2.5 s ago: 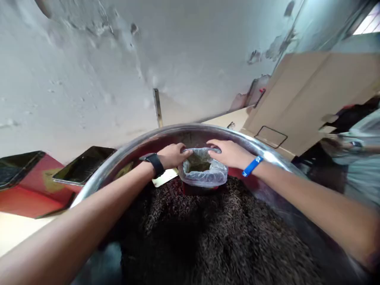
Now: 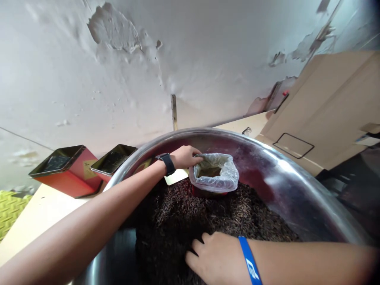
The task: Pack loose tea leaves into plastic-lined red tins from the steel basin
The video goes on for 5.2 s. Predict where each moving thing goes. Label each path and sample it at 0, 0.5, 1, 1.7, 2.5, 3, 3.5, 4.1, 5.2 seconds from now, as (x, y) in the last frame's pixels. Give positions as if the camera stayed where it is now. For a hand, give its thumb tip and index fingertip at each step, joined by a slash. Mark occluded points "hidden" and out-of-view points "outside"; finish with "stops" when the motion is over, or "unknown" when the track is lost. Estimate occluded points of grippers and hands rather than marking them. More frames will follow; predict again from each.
clear plastic liner bag: (214, 173) (216, 168) (216, 178) (216, 178) (215, 191) (216, 179) (206, 162) (214, 176) (219, 178)
left hand: (203, 159)/(204, 159) (211, 162)/(211, 164) (209, 161)/(210, 162) (209, 161)/(210, 161) (206, 165)/(207, 167) (208, 162)/(207, 164) unknown
right hand: (200, 281)/(196, 262) (209, 212)/(201, 200) (188, 240)/(179, 222) outside/(184, 268) (208, 179)/(202, 164) (223, 156)/(210, 149) (218, 163)/(216, 160) (218, 161)/(210, 160) (215, 160)/(209, 160)

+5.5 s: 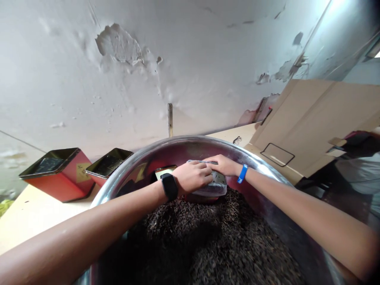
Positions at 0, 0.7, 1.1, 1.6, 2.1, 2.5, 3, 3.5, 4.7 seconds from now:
clear plastic liner bag: (213, 184) (213, 185) (213, 185) (203, 175) (205, 176) (205, 176) (205, 175) (210, 177) (203, 176)
left hand: (209, 183)/(208, 181) (208, 183)/(207, 183) (207, 182)/(206, 184) (225, 210)/(222, 210) (212, 252)/(212, 236) (212, 237)/(208, 237) (213, 211)/(212, 216) (216, 191)/(218, 193) (235, 267)/(242, 266)

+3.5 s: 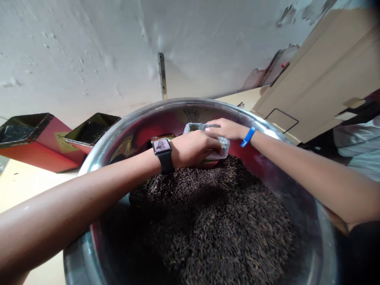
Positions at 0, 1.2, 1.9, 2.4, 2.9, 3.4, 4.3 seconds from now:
clear plastic liner bag: (211, 142) (203, 142) (204, 142) (203, 142) (205, 141) (205, 142) (207, 145)
left hand: (219, 154)/(221, 157) (233, 217)/(238, 216) (229, 217)/(234, 219) (224, 212)/(226, 215) (220, 212)/(216, 214) (218, 210)/(214, 211) (205, 135)/(204, 136)

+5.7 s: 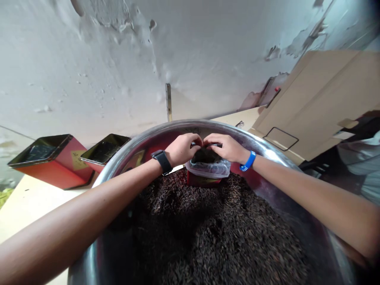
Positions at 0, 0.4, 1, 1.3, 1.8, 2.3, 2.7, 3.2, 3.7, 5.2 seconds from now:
left hand: (199, 148)/(203, 147) (202, 149)/(205, 149) (204, 147)/(207, 147) (204, 147)/(205, 147) (205, 147)/(205, 147) (207, 150)/(206, 149) (205, 149)/(205, 149) (204, 146)/(205, 147) (203, 146)/(204, 147) (206, 148)/(205, 147)

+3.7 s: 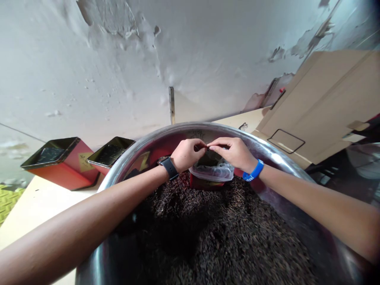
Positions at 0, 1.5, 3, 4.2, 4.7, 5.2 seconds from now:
right hand: (212, 148)/(207, 148) (213, 150)/(211, 152) (214, 148)/(214, 151) (213, 149)/(212, 152) (214, 149)/(215, 149) (213, 145)/(215, 149)

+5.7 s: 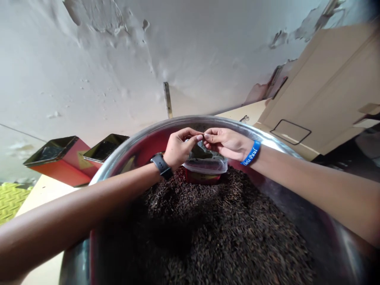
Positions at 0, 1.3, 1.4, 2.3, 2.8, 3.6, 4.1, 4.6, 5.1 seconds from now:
clear plastic liner bag: (205, 160) (207, 157) (206, 158) (207, 156) (206, 152) (203, 165) (203, 166) (203, 164) (206, 159)
handful of dark tea leaves: hidden hidden hidden hidden (206, 173) (208, 149) (209, 150) hidden hidden
left hand: (203, 137)/(202, 138) (203, 150)/(205, 149) (202, 149)/(204, 148) (198, 152)/(198, 153) (199, 157)/(199, 156) (197, 142)/(197, 147) (201, 148)/(200, 149) (196, 150)/(196, 152) (191, 153)/(195, 156)
right hand: (203, 136)/(205, 138) (208, 138)/(208, 143) (208, 139)/(205, 140) (219, 264)/(194, 231) (201, 190)/(195, 178) (203, 157)/(200, 150) (204, 157)/(201, 150) (199, 156)/(190, 147) (184, 226)/(172, 192)

